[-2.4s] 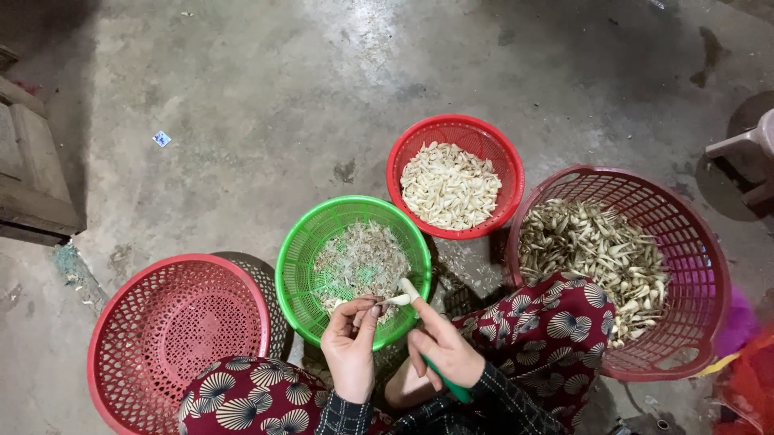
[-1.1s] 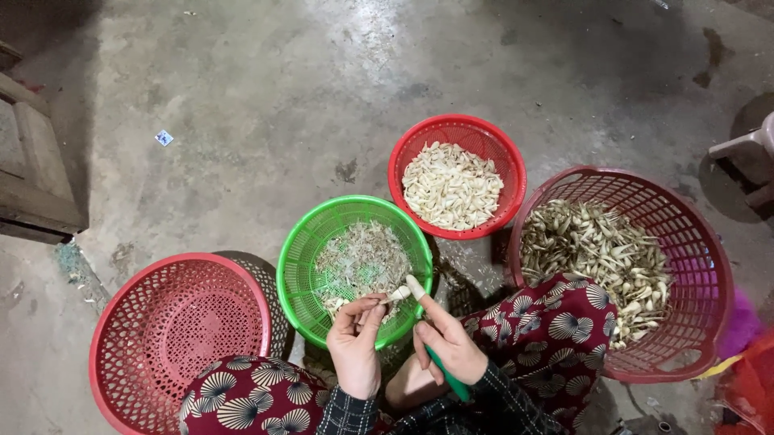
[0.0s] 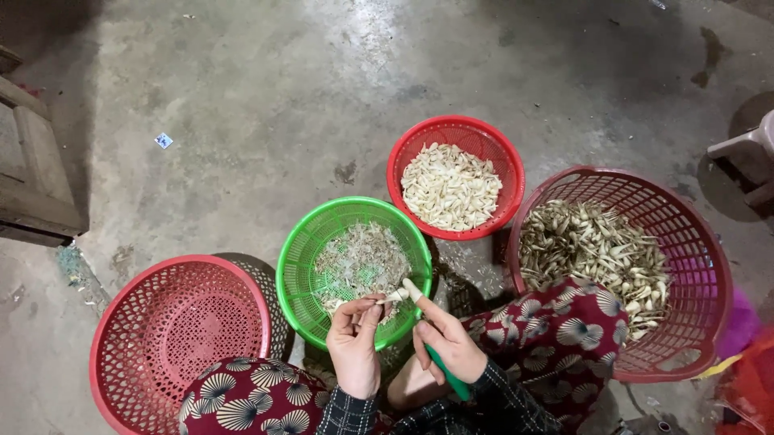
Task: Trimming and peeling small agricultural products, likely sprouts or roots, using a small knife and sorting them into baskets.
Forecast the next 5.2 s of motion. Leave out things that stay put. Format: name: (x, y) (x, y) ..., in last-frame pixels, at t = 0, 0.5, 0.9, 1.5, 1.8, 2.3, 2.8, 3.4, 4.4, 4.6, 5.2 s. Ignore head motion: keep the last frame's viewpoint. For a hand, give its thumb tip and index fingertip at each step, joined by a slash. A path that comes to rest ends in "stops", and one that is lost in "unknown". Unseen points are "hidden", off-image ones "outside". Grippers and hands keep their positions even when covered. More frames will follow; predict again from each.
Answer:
small knife with green handle: (428, 347) (418, 338) (422, 342) (420, 331) (430, 327) (429, 337) (419, 327) (417, 335) (433, 331) (441, 363) (433, 353)
small white shallot bulb: (397, 296) (392, 298) (390, 299) (387, 301) (388, 299) (390, 299) (386, 299) (374, 320) hidden hidden hidden
left hand: (377, 311)/(370, 307) (381, 314)/(374, 296) (381, 312)/(377, 298) (384, 312)/(379, 301) (381, 312)/(376, 299) (383, 312)/(376, 298) (383, 311)/(378, 299) (390, 315)/(392, 305) (329, 317)/(329, 311) (324, 319)/(325, 314) (351, 308)/(354, 299)
right hand: (419, 328)/(407, 281) (412, 339)/(404, 288) (415, 333)/(399, 291) (415, 334)/(397, 299) (424, 320)/(414, 283) (423, 323)/(406, 294) (415, 330)/(398, 299) (417, 336)/(403, 292) (426, 324)/(418, 294) (413, 342)/(401, 296) (493, 407)/(453, 316)

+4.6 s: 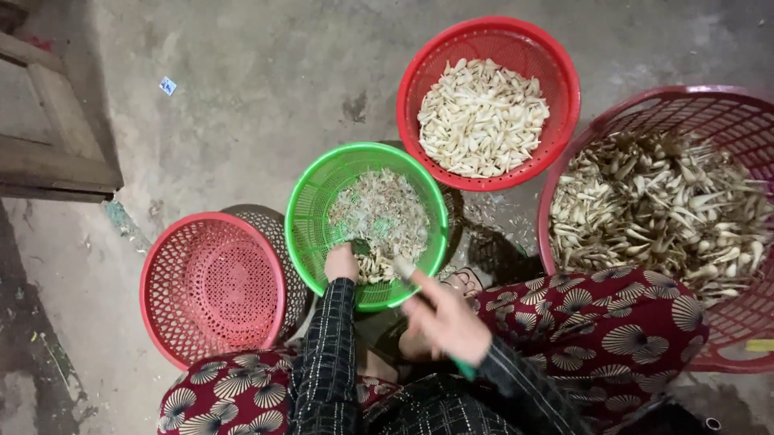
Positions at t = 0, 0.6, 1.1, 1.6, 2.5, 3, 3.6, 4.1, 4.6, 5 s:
small knife with green handle: (435, 326) (430, 315) (425, 305) (400, 309) (402, 307) (416, 296) (407, 304) (433, 292) (410, 297) (399, 310)
small white shallot bulb: hidden hidden (367, 248) (368, 288) (370, 290) (374, 283) (371, 285) (371, 277) (374, 279) (384, 271)
left hand: (346, 256)/(348, 251) (368, 249)/(372, 240) (369, 259)/(369, 244) (362, 292)/(364, 292) (363, 300)/(361, 299) (369, 291)/(373, 289) (363, 289)/(365, 294) (361, 291)/(360, 295) (362, 293)/(363, 295) (369, 291)/(374, 279)
right hand: (405, 303)/(397, 252) outside/(388, 328) (410, 291)/(395, 245) (397, 317)/(375, 274) (395, 316)/(382, 281) (408, 292)/(396, 253) (404, 306)/(385, 270) (427, 276)/(413, 248) (405, 303)/(386, 269) (392, 315)/(392, 246)

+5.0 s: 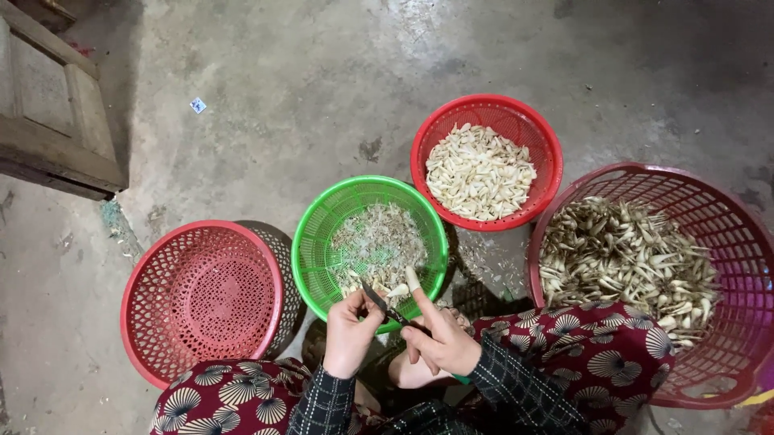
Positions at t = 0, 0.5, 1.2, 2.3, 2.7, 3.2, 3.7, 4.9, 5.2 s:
small knife with green handle: (412, 327) (413, 326) (414, 325) (413, 326) (419, 328) (436, 312) (416, 325) (423, 334) (425, 329)
left hand: (381, 311)/(386, 299) (384, 308)/(385, 312) (383, 308)/(389, 308) (380, 304)/(380, 294) (382, 304)/(383, 292) (378, 299)/(379, 286) stops
right hand: (406, 331)/(410, 267) (409, 330)/(406, 274) (411, 326)/(412, 268) (411, 325)/(406, 269) (416, 323)/(406, 271) (428, 301)/(420, 267) (414, 326)/(407, 272) (414, 321)/(412, 264) (417, 318)/(406, 276)

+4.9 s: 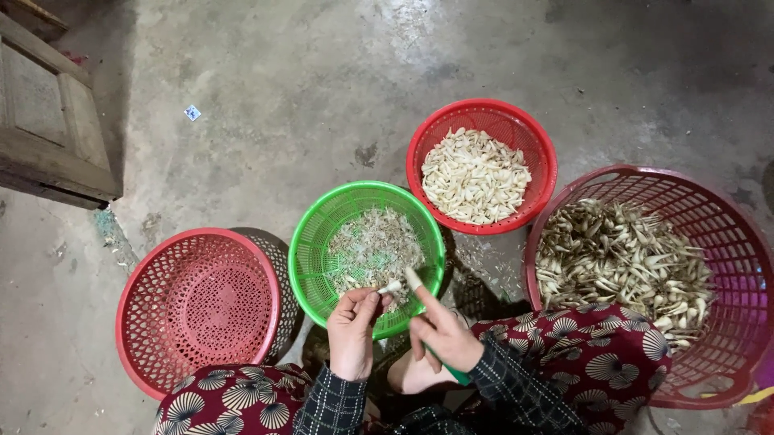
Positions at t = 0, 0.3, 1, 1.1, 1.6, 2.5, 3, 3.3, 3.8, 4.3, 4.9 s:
small knife with green handle: (422, 337) (423, 332) (436, 325) (418, 331) (424, 332) (415, 328) (428, 323) (417, 326) (417, 325) (416, 330) (424, 334)
right hand: (413, 324)/(409, 267) (416, 321)/(404, 280) (425, 307)/(419, 266) (414, 321)/(407, 270) (418, 318)/(406, 275) (409, 323)/(403, 276) (421, 309)/(406, 278) (411, 322)/(401, 279) (413, 322)/(403, 284) (412, 328)/(400, 279) (415, 319)/(398, 290)

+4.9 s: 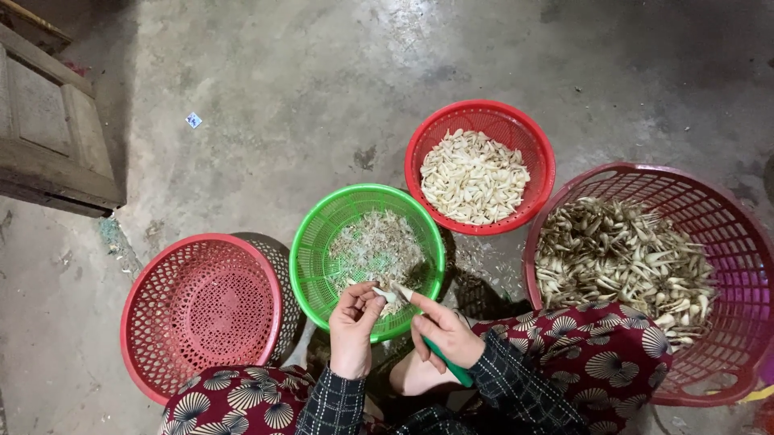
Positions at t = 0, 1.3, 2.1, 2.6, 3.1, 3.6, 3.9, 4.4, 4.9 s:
small knife with green handle: (424, 335) (427, 316) (420, 326) (428, 317) (443, 329) (442, 326) (435, 329) (431, 345) (416, 341)
small white shallot bulb: (386, 295) (379, 290) (388, 282) (390, 291) (411, 298) hidden hidden hidden hidden
small white shallot bulb: hidden hidden hidden hidden hidden hidden hidden (383, 279) (385, 303)
left hand: (382, 303)/(376, 284) (375, 297)/(375, 283) (389, 300)/(390, 287) (400, 290)/(397, 283) (421, 300)/(427, 290) (344, 295)/(347, 291) (348, 298)/(348, 293) (375, 276)/(382, 270) (384, 315)/(382, 297)
right hand: (416, 320)/(398, 291) (417, 306)/(409, 273) (414, 322)/(404, 274) (423, 311)/(416, 279) (435, 298)/(434, 268) (436, 312)/(428, 283) (428, 318)/(425, 291) (417, 320)/(415, 281) (412, 336)/(400, 301)

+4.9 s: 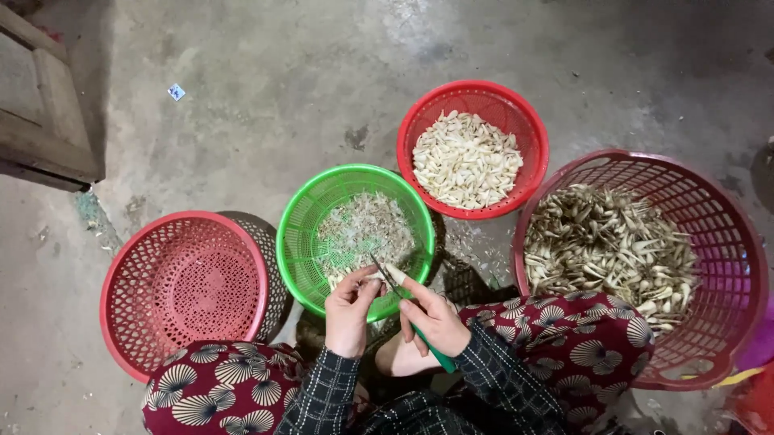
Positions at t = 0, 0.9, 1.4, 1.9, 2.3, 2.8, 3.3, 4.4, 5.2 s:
small white shallot bulb: (377, 275) (379, 280) (383, 280) (385, 277) (393, 274) (392, 278) (393, 280) (395, 278) (388, 282)
left hand: (377, 287)/(375, 270) (377, 289)/(372, 284) (381, 292)/(375, 286) (377, 289)/(378, 276) (376, 289)/(376, 279) (378, 290)/(378, 282) (379, 292)/(379, 283) (375, 287)/(376, 284) (374, 290)/(374, 287)
right hand: (405, 307)/(392, 273) (404, 308)/(392, 274) (406, 306)/(396, 277) (406, 309)/(396, 272) (400, 311)/(405, 256) (410, 308)/(410, 254) (418, 297)/(408, 269) (405, 309)/(399, 262) (412, 307)/(403, 264)

